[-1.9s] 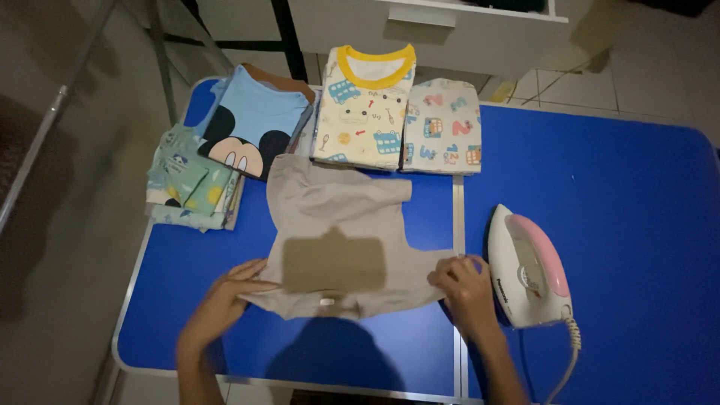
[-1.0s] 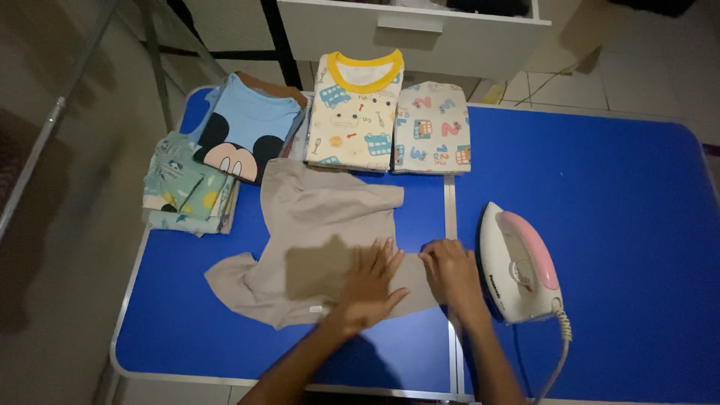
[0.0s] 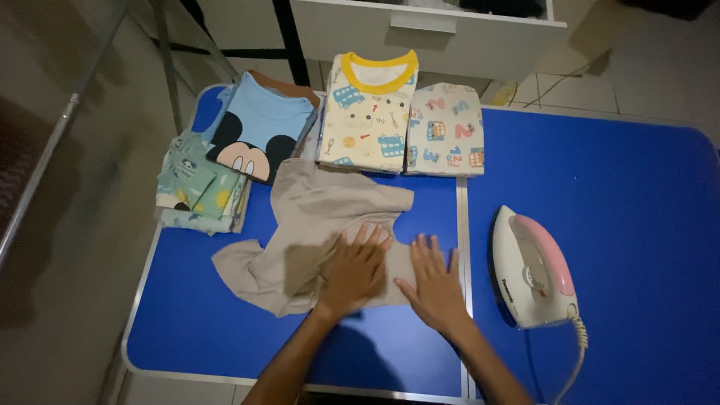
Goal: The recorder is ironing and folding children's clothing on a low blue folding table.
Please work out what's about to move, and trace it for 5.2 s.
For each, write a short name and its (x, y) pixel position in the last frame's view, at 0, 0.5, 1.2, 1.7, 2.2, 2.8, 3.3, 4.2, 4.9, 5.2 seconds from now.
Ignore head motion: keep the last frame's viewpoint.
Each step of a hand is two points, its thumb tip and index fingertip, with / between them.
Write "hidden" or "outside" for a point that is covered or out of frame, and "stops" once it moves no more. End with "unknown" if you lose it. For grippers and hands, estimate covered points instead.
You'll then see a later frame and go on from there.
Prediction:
white and pink iron: (533, 269) (533, 269) (497, 261) (442, 256) (446, 269) (441, 247) (449, 290) (447, 284) (441, 250) (446, 284)
left hand: (384, 265)/(388, 237) (383, 265)/(387, 236) (399, 260)/(394, 228) stops
right hand: (397, 279)/(414, 242) (511, 244)/(530, 224) (504, 242)/(515, 219) (423, 227)/(425, 205) (430, 244)/(431, 221) (427, 217)/(430, 197) (433, 272)/(434, 244) (430, 264)/(429, 236) (423, 218)/(428, 199) (429, 266)/(430, 237)

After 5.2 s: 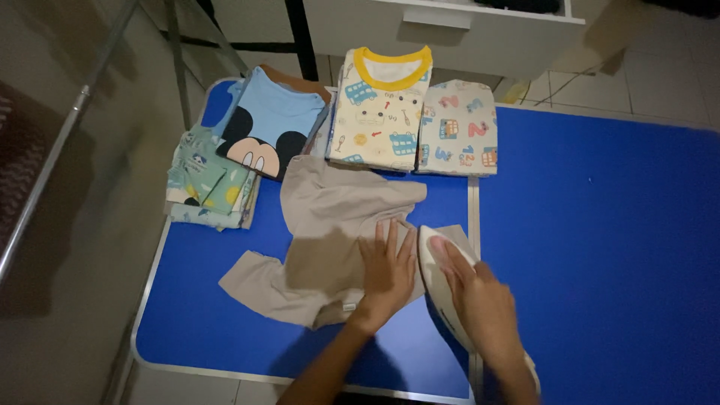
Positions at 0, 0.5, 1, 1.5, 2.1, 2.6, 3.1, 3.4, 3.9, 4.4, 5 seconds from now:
white and pink iron: (461, 288) (458, 257) (461, 278) (456, 261) (457, 276) (455, 261) (455, 252) (470, 266) (514, 266) (527, 273) (533, 273)
left hand: (414, 259)/(412, 229) (415, 259)/(414, 230) (415, 256)/(411, 228) (414, 256)/(411, 229) (413, 256)/(409, 227) (415, 257)/(411, 229) (414, 257)/(409, 229) (413, 257)/(410, 228) (404, 267)/(404, 236) (397, 282)/(398, 255) (393, 282)/(395, 257)
right hand: (444, 269)/(445, 240) (443, 230)/(447, 207) (446, 255)/(448, 229) (441, 234)/(442, 211) (442, 252)/(444, 229) (438, 233)/(441, 210) (441, 223)/(442, 199) (453, 244)/(450, 216) (505, 239)/(513, 214) (526, 248)/(534, 228) (514, 250)/(519, 245)

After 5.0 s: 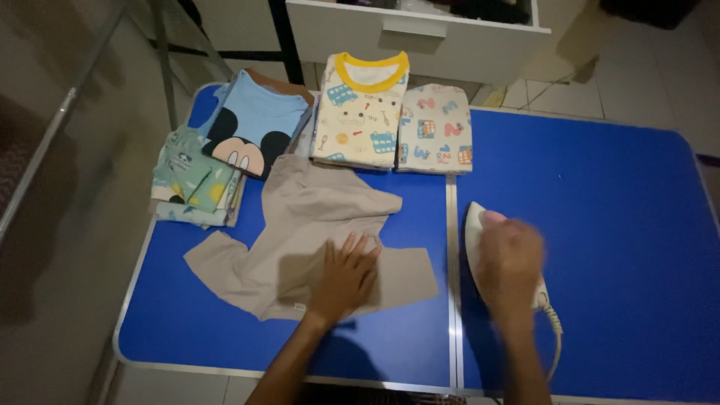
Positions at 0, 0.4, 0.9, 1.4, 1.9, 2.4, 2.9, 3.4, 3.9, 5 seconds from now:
beige child's T-shirt: (318, 241) (318, 241) (327, 239) (329, 232) (286, 321) (308, 301) (307, 289) (313, 287) stops
white and pink iron: (503, 262) (503, 262) (503, 262) (503, 262) (503, 262) (503, 262) (503, 262) (503, 262) (503, 261) (414, 238)
left hand: (374, 273)/(376, 248) (376, 273)/(377, 247) (366, 288)/(361, 254) (275, 237)/(281, 225) (249, 267)/(238, 285) (333, 215)/(330, 210) (383, 244)/(387, 215) (389, 234)/(386, 205) (362, 217)/(364, 212) (373, 224)/(372, 217)
right hand: (484, 235)/(490, 231) (386, 319)/(385, 298) (429, 271)/(416, 268) (410, 263)/(395, 259) (415, 272)/(402, 278) (417, 252)/(421, 242) (386, 255)/(397, 223) (405, 253)/(438, 226) (499, 238)/(525, 230) (400, 215)/(402, 187)

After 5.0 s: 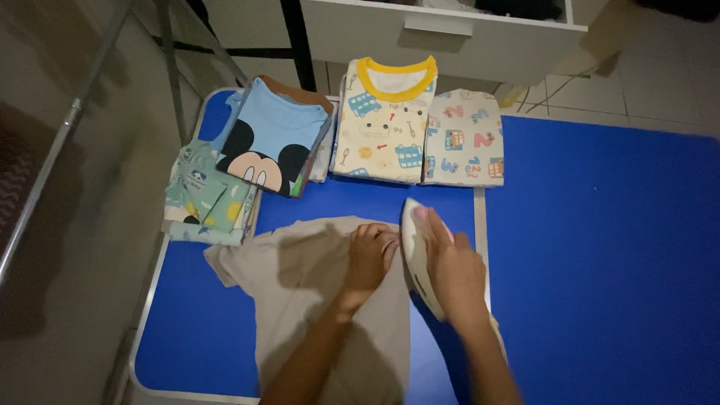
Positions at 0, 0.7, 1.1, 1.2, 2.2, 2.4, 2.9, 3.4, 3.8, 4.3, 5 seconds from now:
white and pink iron: (442, 260) (449, 286) (448, 262) (449, 275) (463, 280) (446, 296) (440, 270) (444, 281) (444, 281) (445, 278) (446, 294)
right hand: (430, 239)/(432, 208) (435, 272)/(436, 235) (437, 239)/(438, 211) (437, 254)/(438, 226) (458, 263)/(456, 233) (432, 282)/(430, 245) (425, 248)/(426, 216) (427, 265)/(423, 229) (431, 257)/(428, 225) (432, 259)/(429, 227) (433, 284)/(428, 250)

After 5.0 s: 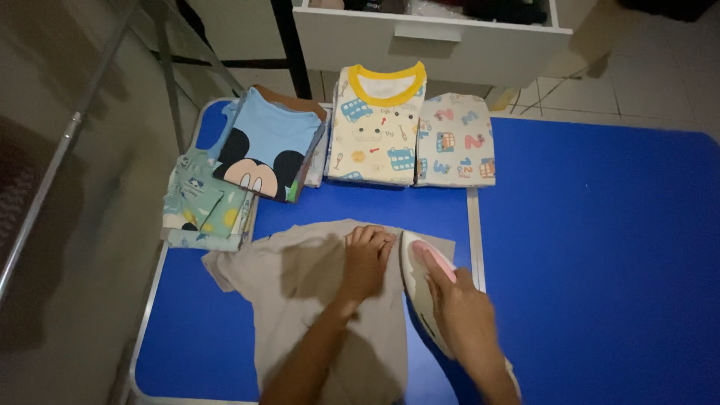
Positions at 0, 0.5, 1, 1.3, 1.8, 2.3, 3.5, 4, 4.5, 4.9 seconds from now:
beige child's T-shirt: (330, 311) (330, 311) (330, 311) (330, 311) (334, 316) (338, 320) (526, 276) (374, 304) (378, 311) (378, 303)
white and pink iron: (443, 294) (437, 265) (472, 290) (521, 290) (536, 296) stops
left hand: (392, 242)/(392, 239) (391, 244)/(392, 241) (393, 242)/(392, 240) (393, 243)/(393, 240) (394, 246)/(392, 222) (399, 247)/(398, 239) (421, 162)/(417, 145) (294, 215)/(319, 213) (341, 216)/(325, 197) (446, 244)/(453, 220)
right hand: (430, 284)/(424, 251) (422, 241)/(415, 213) (465, 272)/(476, 268) (520, 276)/(517, 259) (538, 280)/(540, 249) (536, 280)/(546, 256) (553, 334)/(570, 329) (335, 387)/(337, 369) (440, 317)/(440, 300) (533, 297)/(541, 284)

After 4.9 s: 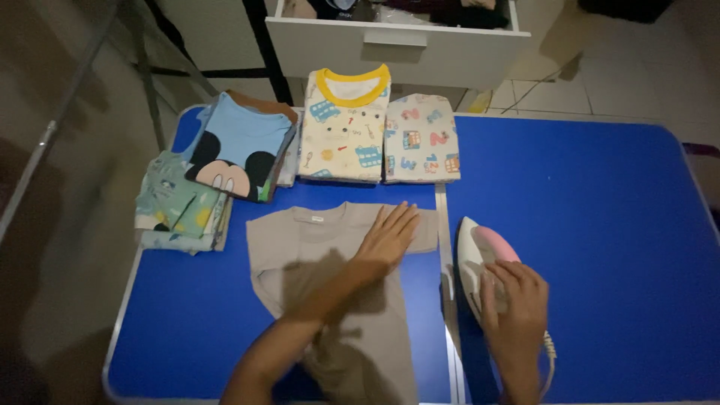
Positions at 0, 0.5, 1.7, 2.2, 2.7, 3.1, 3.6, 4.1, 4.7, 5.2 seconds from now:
beige child's T-shirt: (343, 295) (333, 308) (311, 303) stops
white and pink iron: (498, 278) (494, 279) (399, 260) (396, 250) (396, 257) (402, 272) (419, 250) (400, 272) (396, 261) (398, 271)
left hand: (412, 237)/(418, 214) (414, 280)/(410, 244) (353, 243)/(348, 218) (355, 244)/(353, 223) (356, 245)/(357, 221) (356, 244)/(354, 223) (362, 247)/(354, 222) (354, 242)/(353, 220) stops
right hand: (483, 279)/(490, 267) (488, 272)/(512, 252) (376, 241)/(375, 217) (373, 225)/(372, 201) (373, 233)/(372, 208) (383, 259)/(380, 229) (403, 225)/(402, 205) (378, 256)/(369, 228) (376, 240)/(372, 214) (376, 252)/(372, 225)

